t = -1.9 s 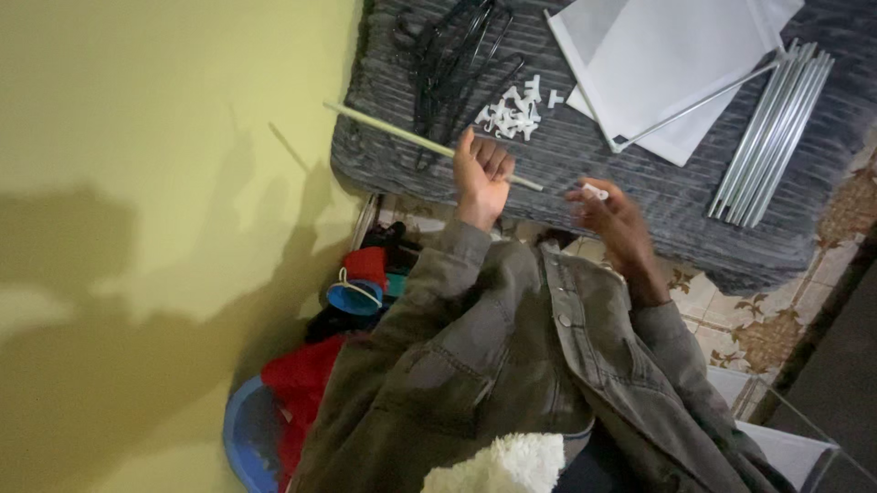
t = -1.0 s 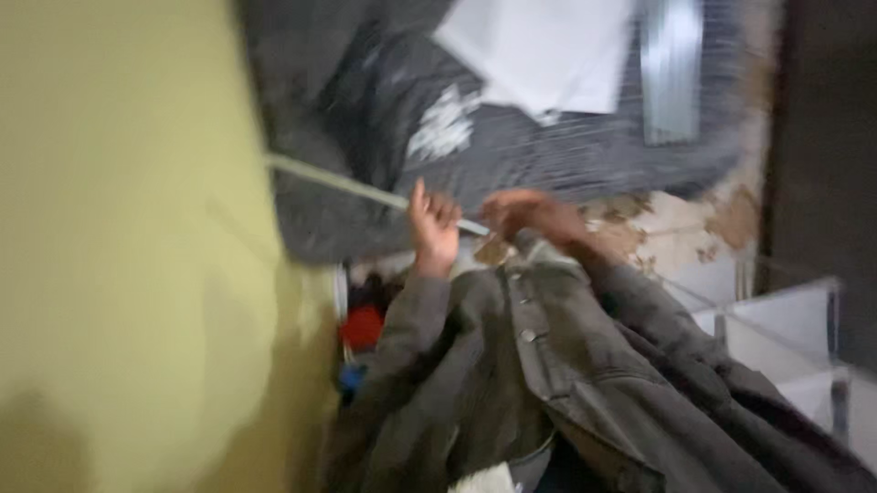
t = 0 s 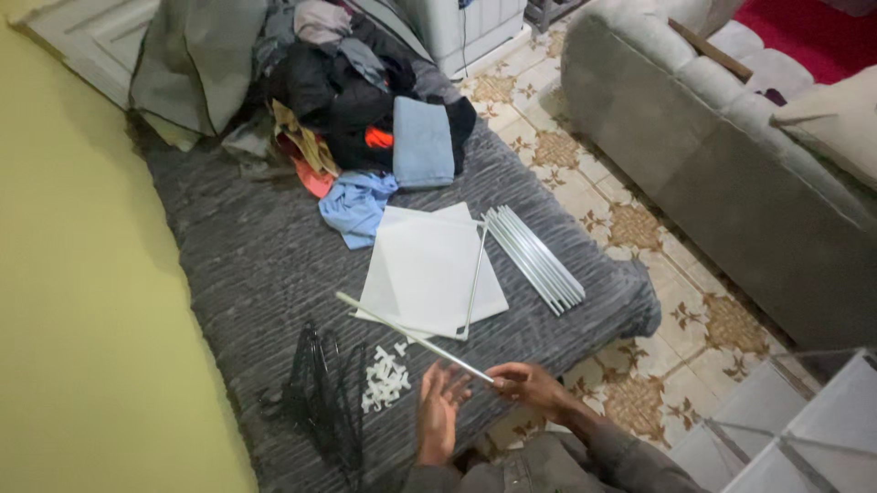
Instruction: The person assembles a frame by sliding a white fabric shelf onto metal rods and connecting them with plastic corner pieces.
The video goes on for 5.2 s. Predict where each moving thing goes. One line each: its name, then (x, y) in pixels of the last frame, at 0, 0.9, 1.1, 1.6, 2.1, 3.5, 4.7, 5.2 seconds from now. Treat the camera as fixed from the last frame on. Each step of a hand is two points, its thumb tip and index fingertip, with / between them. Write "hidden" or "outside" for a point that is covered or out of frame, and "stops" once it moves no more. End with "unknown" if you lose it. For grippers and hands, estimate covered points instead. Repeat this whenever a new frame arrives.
metal rod: (415, 337) (533, 240) (531, 235) (527, 229) hidden hidden hidden hidden
white fabric shelf panel: (422, 270) (422, 270) (422, 270) (422, 270) (417, 265) (446, 209) (468, 234) (494, 219)
metal rod frame with white corner connectors: (474, 279) (474, 279) (474, 279) (474, 279) (481, 265) (541, 206) (600, 231) (602, 258)
left hand: (436, 373)/(444, 364) (491, 327)/(495, 332) (482, 332)/(481, 339) (468, 326)/(474, 328) (468, 317)/(473, 322) (476, 273)/(476, 261) (524, 217)/(537, 229) (574, 237)/(577, 238)
right hand: (497, 379)/(487, 380) (574, 287)/(567, 285) (575, 277)/(570, 275) (584, 273)/(583, 274) (544, 294)/(537, 300) (531, 258)/(535, 243) (633, 223)/(628, 222) (623, 253)/(615, 249)

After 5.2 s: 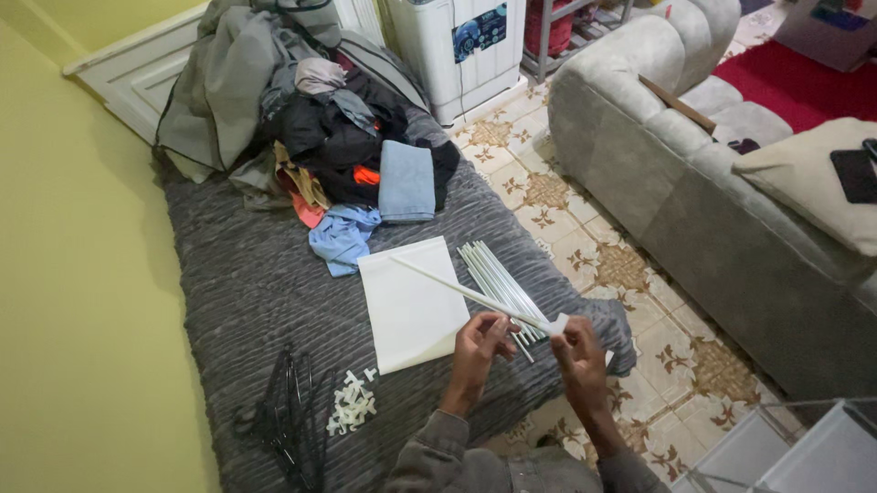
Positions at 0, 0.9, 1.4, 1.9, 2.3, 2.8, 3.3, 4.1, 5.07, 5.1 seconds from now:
white fabric shelf panel: (455, 288) (434, 296) (435, 284) (450, 245) (429, 242) (400, 251) (362, 268) (412, 333) (522, 365) (522, 361)
metal rod frame with white corner connectors: (565, 331) (572, 367) (577, 371) (555, 366) (542, 365) (550, 340) (539, 302) (428, 304) (378, 398) (376, 397)
left hand: (501, 318)/(509, 318) (516, 338)/(525, 325) (493, 362)/(478, 345) (515, 367)/(517, 352) (527, 373)/(533, 360) (527, 361)/(536, 352) (517, 334)/(526, 312) (488, 335)/(502, 328) (449, 361)/(461, 355) (439, 358)/(452, 352)
right hand: (556, 336)/(554, 329) (596, 334)/(584, 329) (645, 335)/(622, 331) (642, 329)/(615, 331) (625, 325)/(599, 328) (547, 337)/(518, 336) (501, 410)/(502, 401) (528, 355)/(528, 345) (510, 355)/(511, 340) (516, 355)/(517, 339)

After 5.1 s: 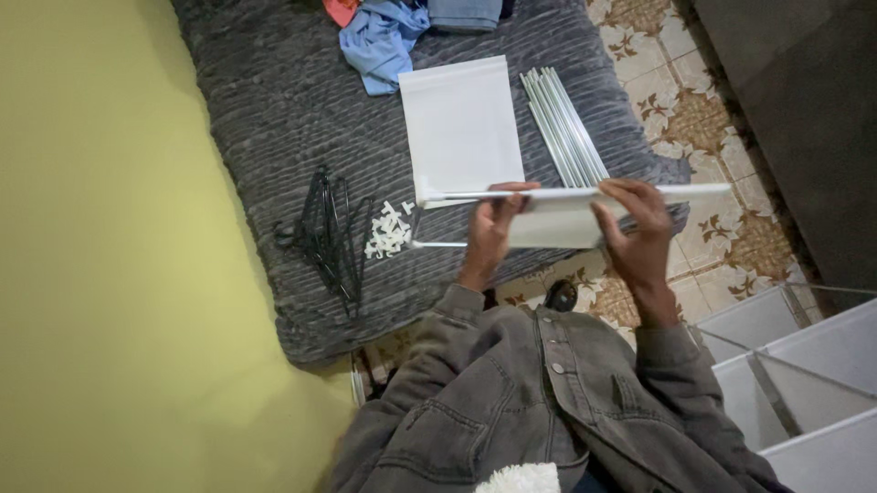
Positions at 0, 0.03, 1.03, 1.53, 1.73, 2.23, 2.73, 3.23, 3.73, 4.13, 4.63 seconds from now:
white fabric shelf panel: (589, 214) (591, 209) (575, 193) (580, 204) (594, 199) (596, 200) (568, 194) (548, 188) (544, 200) (567, 218) (584, 209)
metal rod frame with white corner connectors: (419, 219) (417, 218) (397, 197) (368, 215) (366, 211) (387, 192) (372, 211) (450, 216) (509, 232) (518, 240) (525, 236)
metal rod: (473, 194) (472, 193) (437, 180) (432, 181) (440, 182) (440, 186) (417, 183) (413, 202) hidden hidden hidden
left hand: (517, 197)/(530, 192) (507, 192)/(520, 188) (434, 180)/(447, 171) (402, 179)/(413, 174) (398, 183)/(409, 176) (455, 186)/(464, 177) (427, 180)/(440, 175) (402, 199)/(430, 190) (439, 229)/(462, 234) (450, 240)/(454, 239) (448, 231)/(451, 232)
right hand: (594, 204)/(601, 186) (601, 205)/(609, 187) (652, 179)/(660, 188) (671, 177)/(669, 177) (682, 178)/(676, 179) (673, 192)/(669, 195) (644, 197)/(647, 199) (600, 189)/(602, 188) (535, 206)/(532, 199) (568, 219)/(572, 201) (600, 205)/(606, 202)

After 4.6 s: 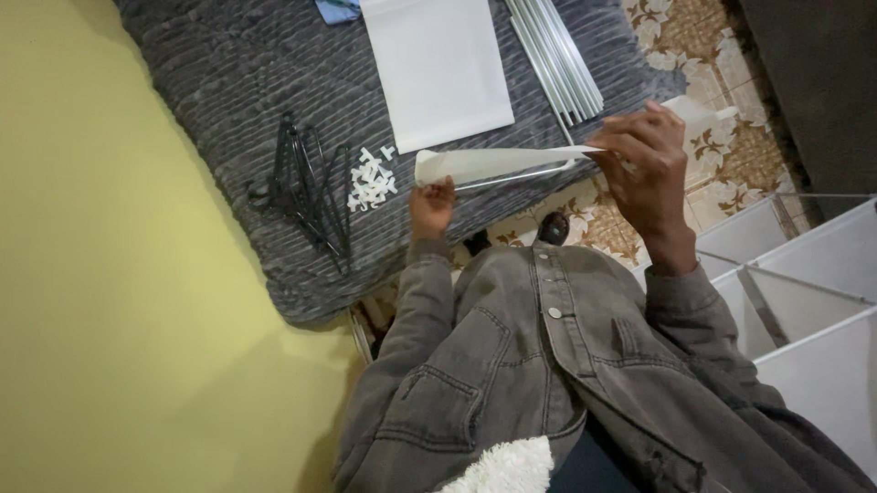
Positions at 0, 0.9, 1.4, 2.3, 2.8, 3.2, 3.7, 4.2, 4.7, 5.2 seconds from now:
white fabric shelf panel: (569, 153) (601, 132) (621, 127) (588, 123) (579, 126) (582, 126) (585, 120) (550, 120) (516, 119) (500, 85)
metal rod frame with white corner connectors: (504, 178) (433, 184) (473, 141) (366, 79) (379, 120) (368, 127) (357, 128) (344, 118) (293, 133) (303, 85)
metal rod: hidden hidden hidden (458, 140) (472, 151) (458, 163) (456, 160) (446, 157) (415, 156) (418, 92)
left hand: (422, 178)/(426, 180) (416, 179)/(426, 177) (430, 146)/(439, 148) (519, 170)/(517, 167) (518, 172)/(519, 165) (501, 176)/(503, 163) (507, 176)/(508, 164) (496, 173)/(501, 164) (476, 161)/(476, 160) (473, 76)/(476, 72)
right hand: (586, 148)/(593, 143) (688, 123)/(692, 123) (649, 134)/(655, 135) (655, 139)/(659, 125) (658, 141)/(658, 121) (688, 134)/(683, 123) (627, 155)/(759, 110) (621, 146)/(620, 120) (588, 111)/(592, 102) (567, 21)/(554, 22)

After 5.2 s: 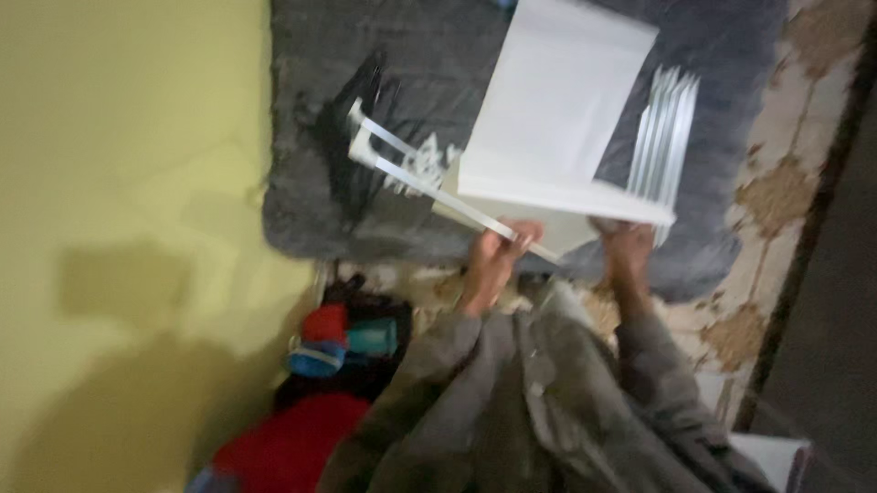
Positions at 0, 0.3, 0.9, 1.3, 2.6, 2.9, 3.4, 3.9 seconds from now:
white fabric shelf panel: (551, 205) (544, 150) (568, 96) (560, 102) (512, 117) stops
metal rod frame with white corner connectors: (359, 133) (365, 120) (379, 118) (387, 133) (331, 194) (328, 158) (278, 219) (336, 232)
metal rod: (466, 210) (490, 209) (505, 213) (513, 227) (456, 259) (449, 239) (395, 235) (479, 240)
left hand: (524, 237)/(530, 229) (547, 227)/(546, 229) (568, 224)/(566, 226) (571, 234)/(572, 236) (519, 277)/(523, 275) (508, 275)/(513, 267) (392, 252)/(411, 235) (362, 233)/(413, 227)
right hand: (645, 211)/(634, 197) (593, 185)/(606, 166) (604, 144)/(623, 141) (571, 197)/(575, 205) (570, 203)/(568, 195) (530, 232)/(513, 229) (493, 245)/(491, 241) (486, 236)/(475, 230)

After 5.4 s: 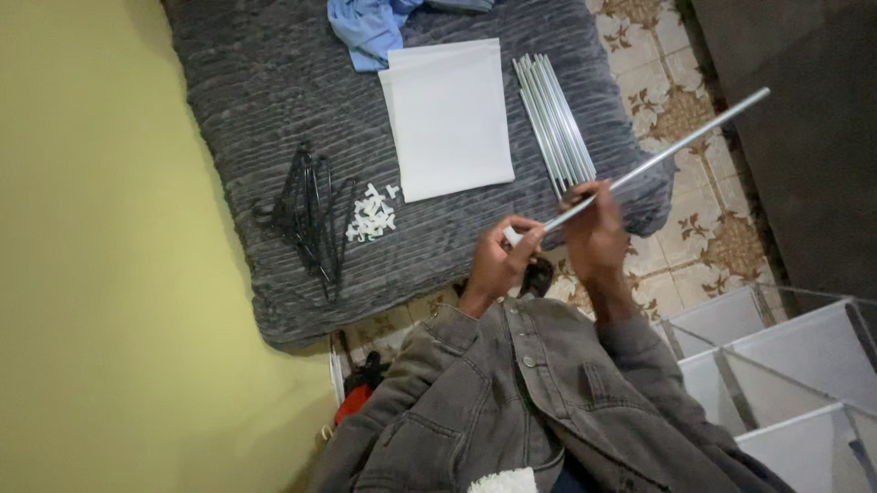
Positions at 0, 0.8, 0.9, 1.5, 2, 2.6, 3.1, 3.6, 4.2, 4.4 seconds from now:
metal rod frame with white corner connectors: (514, 238) (494, 216) (497, 215) (487, 200) (487, 209) (493, 223) (482, 238) (446, 240) (450, 190) (448, 186)
metal rod: (644, 166) (674, 170) (678, 169) (674, 154) (667, 156) (664, 145) (720, 142) (502, 132) (441, 194) (447, 197)
left hand: (536, 231)/(539, 230) (584, 260)/(577, 247) (583, 259)/(579, 244) (595, 249)/(594, 231) (586, 253)/(586, 231) (587, 255)/(583, 233) (538, 245)/(544, 232) (512, 221)/(514, 211) (477, 211)/(481, 201) (467, 209)/(467, 191)
right hand: (614, 183)/(588, 191) (640, 200)/(610, 212) (642, 200)/(612, 212) (652, 182)/(626, 199) (645, 180)/(623, 204) (641, 178)/(621, 199) (686, 167)/(668, 187) (545, 202)/(519, 240) (556, 227)/(547, 233) (560, 225)/(547, 221)

